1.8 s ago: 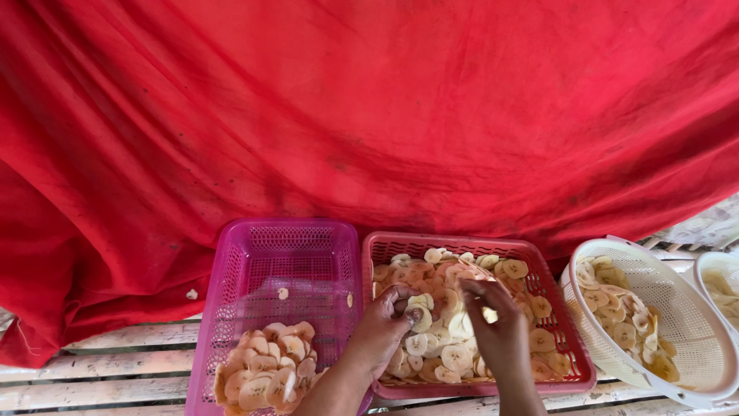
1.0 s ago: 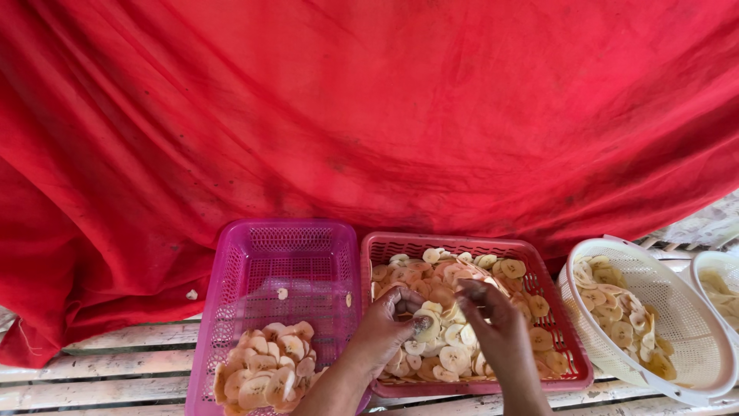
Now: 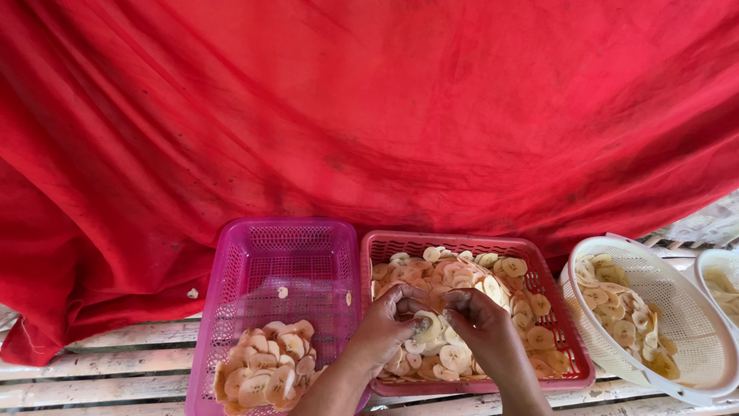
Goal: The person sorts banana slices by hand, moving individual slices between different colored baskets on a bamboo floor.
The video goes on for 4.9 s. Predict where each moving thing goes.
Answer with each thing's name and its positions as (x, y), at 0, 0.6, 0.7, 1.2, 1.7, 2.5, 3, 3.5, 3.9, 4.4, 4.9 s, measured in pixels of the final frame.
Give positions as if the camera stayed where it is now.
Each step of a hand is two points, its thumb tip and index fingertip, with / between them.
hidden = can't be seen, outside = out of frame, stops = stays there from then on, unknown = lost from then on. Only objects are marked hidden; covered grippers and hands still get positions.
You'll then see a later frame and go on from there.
small bunch of banana slices: (426, 327) (423, 310) (424, 311) (427, 321) hidden hidden hidden hidden hidden hidden hidden
large handful of banana slices: (261, 381) (261, 381) (261, 381) (261, 381) (261, 381) (261, 381) (261, 381) (267, 374) (273, 377) (290, 378) (289, 316)
left hand: (426, 323)/(426, 300) (408, 319)/(412, 283) (408, 321)/(411, 283) (422, 321)/(418, 285) (281, 297)/(287, 297) (261, 292)/(261, 291) (262, 356)/(255, 331) (249, 383)/(264, 347) (247, 397)/(267, 355) (269, 398)/(288, 366) (280, 315)/(295, 301)
right hand: (448, 314)/(446, 303) (481, 295)/(482, 290) (479, 291)/(486, 292) (462, 309)/(461, 302) (502, 296)/(502, 278) (456, 309)/(454, 296) (455, 310)/(451, 299) (452, 312)/(448, 299) (452, 312)/(449, 301) (452, 313)/(447, 302) (442, 314)/(438, 301)

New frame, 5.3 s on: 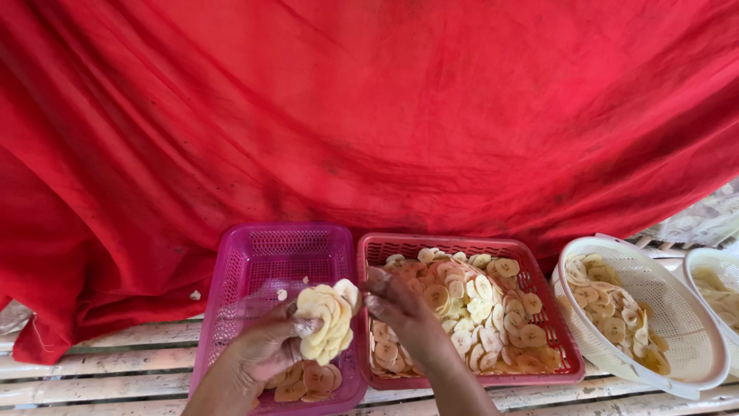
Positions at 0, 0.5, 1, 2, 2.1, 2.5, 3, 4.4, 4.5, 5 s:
large handful of banana slices: (324, 320) (372, 301) (386, 305) (385, 309) (386, 309) (387, 310) (390, 309) (394, 316) (393, 316) (382, 304)
left hand: (317, 321)/(335, 305) (364, 304)/(369, 286) (394, 320)/(390, 296) (395, 320)/(391, 295) (395, 320)/(390, 296) (396, 320)/(393, 297) (383, 316)/(385, 304) (390, 319)/(394, 300) (390, 319)/(394, 300) (376, 308)/(379, 290)
right hand: (376, 302)/(374, 277) (402, 297)/(398, 279) (410, 307)/(412, 295) (416, 310)/(417, 304) (414, 309)/(414, 303) (471, 291)/(474, 275) (467, 292)/(471, 282) (456, 291)/(451, 277) (446, 299)/(440, 286) (400, 373)/(385, 354)

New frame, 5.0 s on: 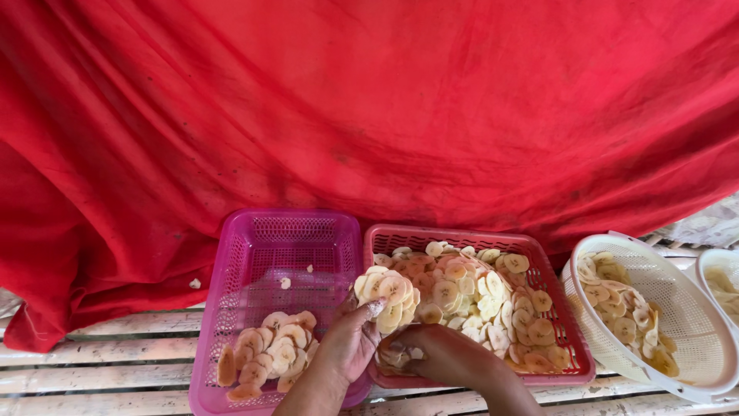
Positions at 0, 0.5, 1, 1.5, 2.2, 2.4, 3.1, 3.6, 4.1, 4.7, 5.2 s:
large handful of banana slices: (387, 297) (385, 299) (390, 301) (399, 302) (403, 313) (400, 311) stops
banana slice: hidden hidden hidden hidden (429, 275) (467, 259) hidden hidden hidden hidden hidden
banana slice: hidden hidden hidden hidden hidden hidden hidden (418, 316) (466, 270) hidden hidden
left hand: (381, 301)/(384, 282) (377, 301)/(380, 281) (380, 302)/(385, 284) (401, 310)/(396, 286) (412, 321)/(407, 288) (411, 320)/(408, 290) (410, 328)/(402, 290) (400, 322)/(394, 291) (402, 320)/(395, 291) (404, 318)/(401, 292) (393, 329)/(390, 293)
right hand: (404, 368)/(389, 348) (386, 366)/(379, 361) (415, 384)/(406, 372) (436, 290)/(427, 274) (425, 286)/(423, 267) (465, 273)/(469, 248) (444, 304)/(442, 297) (423, 321)/(422, 295) (478, 289)/(481, 269) (429, 326)/(429, 316) (455, 302)/(453, 282)

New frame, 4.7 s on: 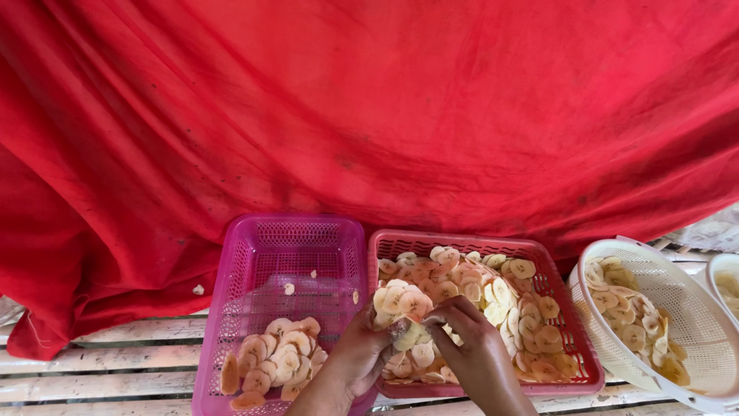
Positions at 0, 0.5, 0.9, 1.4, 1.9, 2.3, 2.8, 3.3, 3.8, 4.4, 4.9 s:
banana slice: hidden hidden hidden hidden hidden hidden hidden hidden (417, 308) (480, 263) hidden
left hand: (406, 321)/(404, 295) (395, 332)/(393, 295) (396, 332)/(397, 295) (399, 322)/(398, 293) (403, 324)/(402, 296) (414, 341)/(419, 302) (410, 332)/(407, 302) (408, 333)/(408, 298) (402, 331)/(403, 298) (401, 328)/(402, 300) (407, 329)/(403, 300)
right hand: (431, 330)/(431, 320) (458, 305)/(456, 285) (435, 324)/(436, 316) (422, 327)/(417, 304) (482, 286)/(476, 269) (413, 330)/(412, 299) (491, 290)/(482, 263) (431, 324)/(429, 304) (439, 322)/(427, 303) (477, 286)/(476, 267) (453, 300)/(447, 279)

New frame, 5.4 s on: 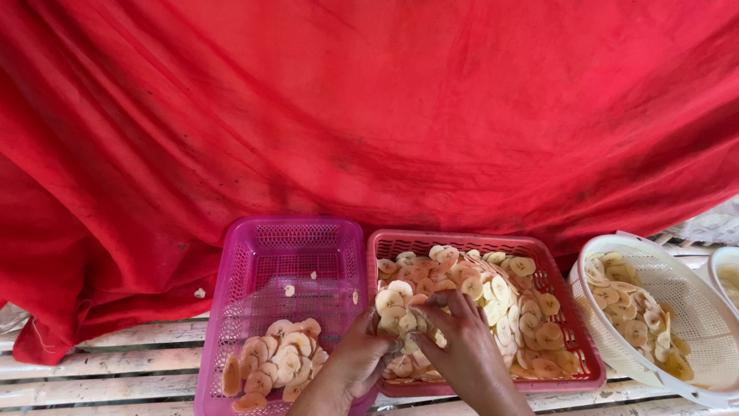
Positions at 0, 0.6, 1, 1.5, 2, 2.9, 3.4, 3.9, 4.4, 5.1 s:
right hand: (417, 334)/(417, 302) (471, 300)/(470, 272) (427, 345)/(418, 324) (444, 312)/(440, 304) (448, 306)/(449, 286) (469, 291)/(473, 276) (431, 329)/(432, 312) (468, 311)/(470, 287) (432, 334)/(427, 316) (430, 333)/(433, 322)

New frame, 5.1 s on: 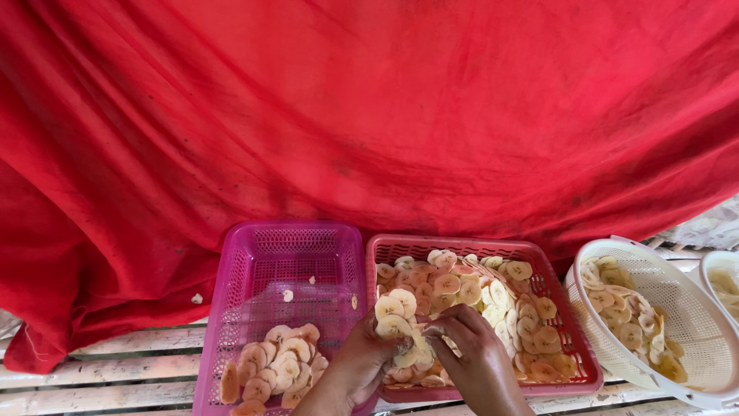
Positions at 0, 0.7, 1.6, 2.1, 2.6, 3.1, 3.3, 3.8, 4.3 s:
large handful of banana slices: (400, 322) (397, 318) (399, 321) (393, 312) (393, 311) (390, 310) (395, 312) (403, 319) (402, 318)
banana slice: hidden hidden hidden hidden hidden (431, 324) (464, 304) hidden hidden
left hand: (410, 338)/(408, 308) (408, 335)/(408, 306) (409, 346)/(406, 307) (399, 336)/(395, 303) (392, 340)/(393, 297) (389, 341)/(398, 298) (383, 318)/(406, 299) (381, 316)/(407, 310) (390, 319)/(413, 308)
right hand: (430, 337)/(432, 326) (426, 353)/(424, 335) (431, 339)/(432, 320) (450, 325)/(452, 307) (495, 306)/(492, 290) (440, 331)/(431, 320) (470, 312)/(468, 302) (405, 340)/(414, 308) (425, 327)/(434, 319)

